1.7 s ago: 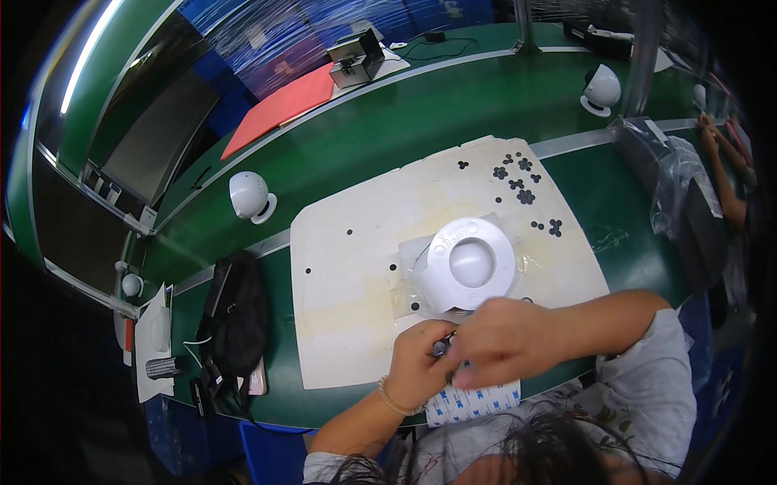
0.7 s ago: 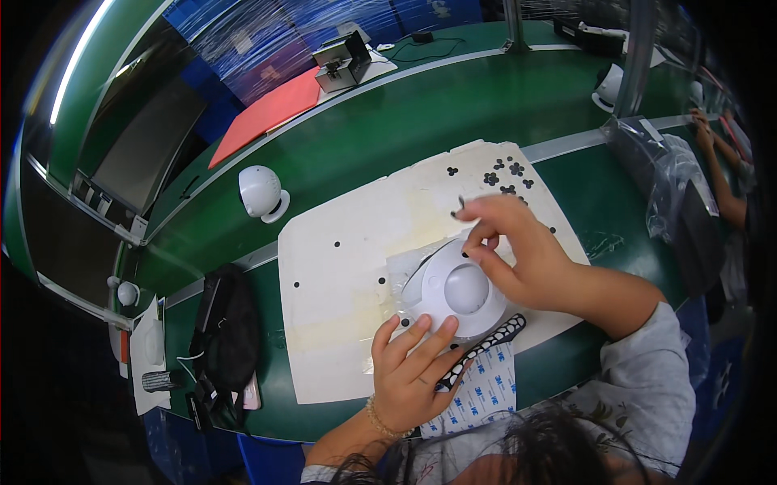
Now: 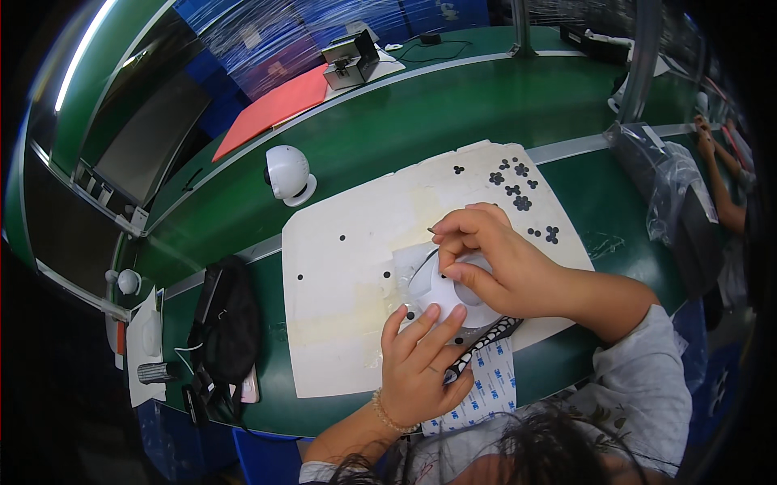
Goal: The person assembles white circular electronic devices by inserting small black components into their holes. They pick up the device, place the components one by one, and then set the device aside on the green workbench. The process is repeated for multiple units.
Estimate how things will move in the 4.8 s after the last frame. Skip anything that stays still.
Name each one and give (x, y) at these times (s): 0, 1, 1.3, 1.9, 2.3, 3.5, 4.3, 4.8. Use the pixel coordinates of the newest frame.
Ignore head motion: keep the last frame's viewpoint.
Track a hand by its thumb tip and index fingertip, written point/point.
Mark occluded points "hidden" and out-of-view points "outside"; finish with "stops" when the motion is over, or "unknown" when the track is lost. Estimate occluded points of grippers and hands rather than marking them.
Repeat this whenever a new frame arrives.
white spherical device with ring base: (455, 284) (462, 276) (464, 277) (468, 276) (472, 275) (479, 271) (628, 99) (628, 99)
white spherical device with ring base: (289, 173) (289, 173) (289, 173) (289, 173) (289, 173) (289, 173) (451, 110) (447, 145)
black strip of adhesive dots: (483, 343) (477, 343) (478, 342) (462, 353) (491, 339) stops
left hand: (457, 362)/(460, 351) (460, 352)/(461, 340) (461, 350)/(461, 340) (472, 362)/(459, 349) (471, 355)/(447, 345) (468, 354)/(454, 346) (477, 358)/(473, 322) (465, 357)/(473, 333)
right hand: (457, 272)/(437, 233) (485, 317)/(486, 311) (492, 328)/(487, 311) (490, 355)/(483, 346) (515, 286)/(511, 280) (502, 260)/(494, 260) (458, 154)/(462, 143) (464, 121)/(465, 125)

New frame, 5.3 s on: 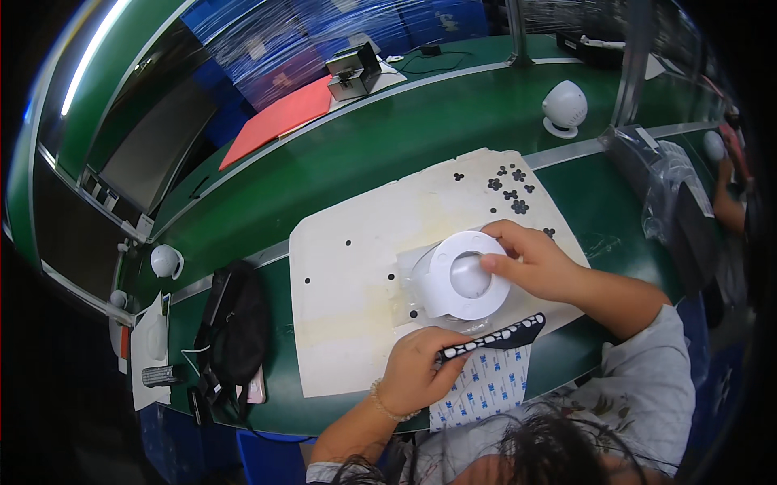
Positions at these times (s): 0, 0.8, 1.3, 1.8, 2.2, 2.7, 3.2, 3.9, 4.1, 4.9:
black strip of adhesive dots: (494, 339) (469, 342) (456, 345) (459, 352) (491, 334) (491, 334) (491, 333) (485, 334) (486, 334) (476, 335)
left hand: (464, 357)/(464, 338) (455, 345)/(442, 348) (464, 351)/(454, 351) (465, 356)/(463, 343) (466, 350)/(464, 336) (466, 352)/(465, 341) (466, 352)/(465, 340) (467, 351)/(467, 337) (469, 352)/(468, 335) (467, 346)/(461, 335)
right hand: (486, 263)/(482, 234) (500, 342)/(498, 339) (486, 358)/(470, 346) (486, 354)/(466, 343) (497, 245)/(474, 198) (495, 244)/(468, 201) (476, 255)/(451, 216) (476, 276)/(451, 258) (489, 300)/(484, 290) (488, 330)/(483, 311)

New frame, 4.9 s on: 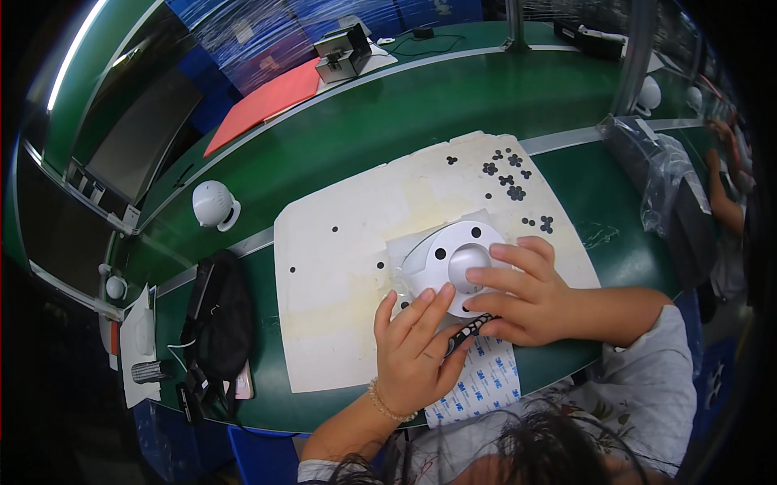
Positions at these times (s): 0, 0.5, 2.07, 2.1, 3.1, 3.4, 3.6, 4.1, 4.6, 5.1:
white spherical device with ring base: (458, 267) (462, 266) (473, 258) (472, 259) (618, 85) stops
white spherical device with ring base: (215, 205) (215, 205) (215, 205) (215, 205) (215, 205) (273, 160) (294, 136) (438, 247) (457, 262) (457, 262)
black strip of adhesive dots: (471, 329) (457, 341) (479, 321) (479, 321) (499, 323) (488, 338) (496, 341) (494, 337) (474, 340) (476, 336)
left hand: (462, 340)/(455, 329) (457, 341)/(449, 335) (454, 335)/(439, 335) (454, 336)/(439, 335) (477, 345)/(478, 316) (478, 357)/(475, 329) (477, 359)/(470, 334) (485, 365)/(464, 343) (464, 361)/(440, 340) (457, 352)/(450, 340)
right hand: (485, 324)/(479, 304) (474, 356)/(472, 346) (508, 291)/(505, 274) (510, 285)/(507, 268) (423, 155)/(422, 151) (320, 205)/(317, 183) (338, 169)/(335, 151) (464, 202)/(453, 196) (488, 344)/(471, 300) (487, 347)/(471, 321)

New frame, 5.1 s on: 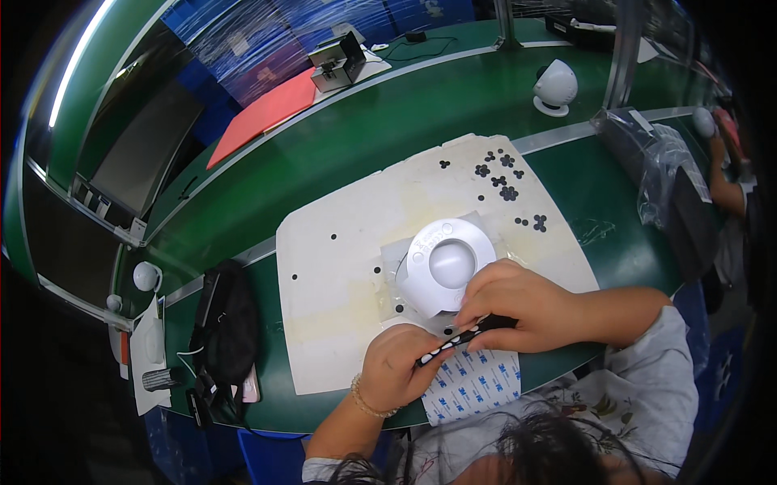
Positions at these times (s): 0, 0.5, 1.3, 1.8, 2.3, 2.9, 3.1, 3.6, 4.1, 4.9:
black strip of adhesive dots: (466, 336) (452, 340) (460, 344) (479, 337) stops
left hand: (450, 352)/(441, 340) (445, 344)/(439, 339) (459, 356)/(439, 347) (458, 348)/(437, 339) (460, 353)/(448, 341) (462, 351)/(445, 340) (464, 352)/(448, 339) (465, 352)/(450, 339) (467, 350)/(448, 337) (469, 362)/(441, 337)
right hand: (477, 346)/(459, 321) (482, 346)/(473, 335) (480, 351)/(455, 339) (483, 288)/(474, 230) (469, 232)/(446, 177) (468, 251)/(441, 217) (446, 266)/(419, 232) (442, 267)/(416, 237) (471, 289)/(452, 270) (475, 307)/(477, 300)

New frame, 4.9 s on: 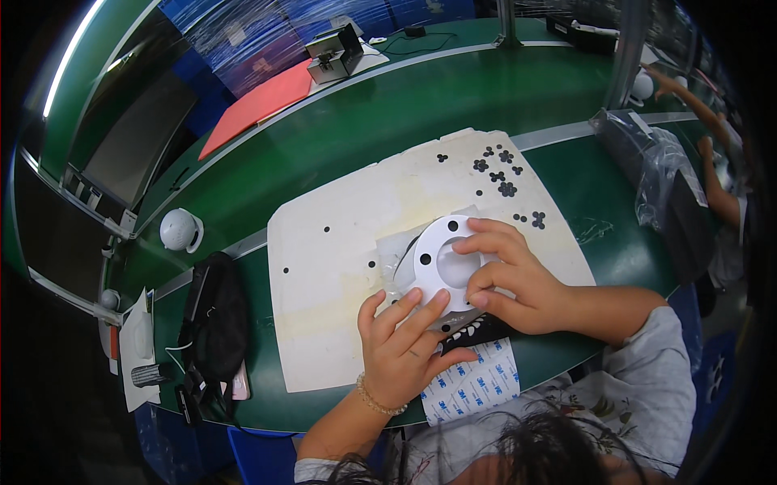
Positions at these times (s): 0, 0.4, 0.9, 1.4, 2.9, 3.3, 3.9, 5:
white spherical device with ring base: (447, 263) (446, 263) (449, 261) (447, 264) (450, 263) (459, 257) (459, 256) (457, 250)
black strip of adhesive dots: (478, 331) (478, 331) (478, 331) (478, 331) (455, 345) (484, 327) stops
left hand: (466, 360)/(438, 334) (466, 359)/(438, 331) (465, 359)/(437, 332) (465, 353)/(437, 328) (465, 358)/(435, 350) (461, 348)/(426, 349) (455, 344)/(421, 348) (460, 343)/(429, 344)
right hand: (475, 304)/(476, 296) (481, 309)/(473, 297) (486, 303)/(467, 298) (458, 306)/(433, 257) (473, 341)/(470, 341) (497, 273)/(494, 270) (497, 268)/(497, 265) (475, 246)/(467, 249)

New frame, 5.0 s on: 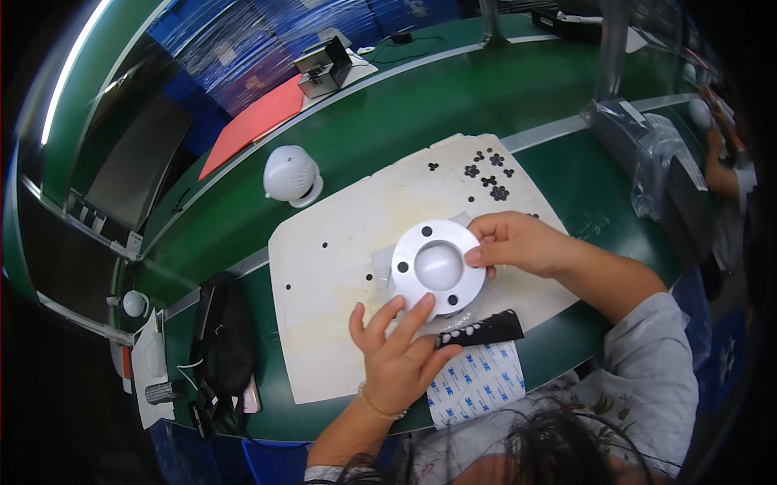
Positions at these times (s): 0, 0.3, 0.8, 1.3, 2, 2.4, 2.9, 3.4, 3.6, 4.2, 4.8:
white spherical device with ring base: (437, 267) (422, 139) (580, 78) stops
white spherical device with ring base: (291, 176) (291, 176) (291, 176) (334, 133) (434, 280) stops
black strip of adhesive dots: (483, 331) (484, 336) (487, 337) (489, 339) (479, 331) (461, 347) (447, 352) (462, 349) (451, 357) (445, 359) (441, 356)
left hand: (458, 351)/(428, 353) (461, 355)/(438, 343) (467, 356)/(458, 329) (469, 360)/(458, 329) (462, 360)/(438, 341) (457, 366)/(434, 344) (452, 364)/(439, 347) (456, 369)/(441, 354) (454, 368)/(440, 354) (455, 359)/(446, 348) (445, 357)/(437, 352)
right hand: (467, 255)/(461, 258) (463, 136)/(460, 133) (399, 181)/(397, 170) (362, 169)/(359, 156) (472, 256)/(469, 228) (463, 370)/(443, 334) (470, 360)/(462, 345) (463, 366)/(455, 351) (466, 366)/(457, 357) (471, 362)/(440, 340) (482, 373)/(451, 382)

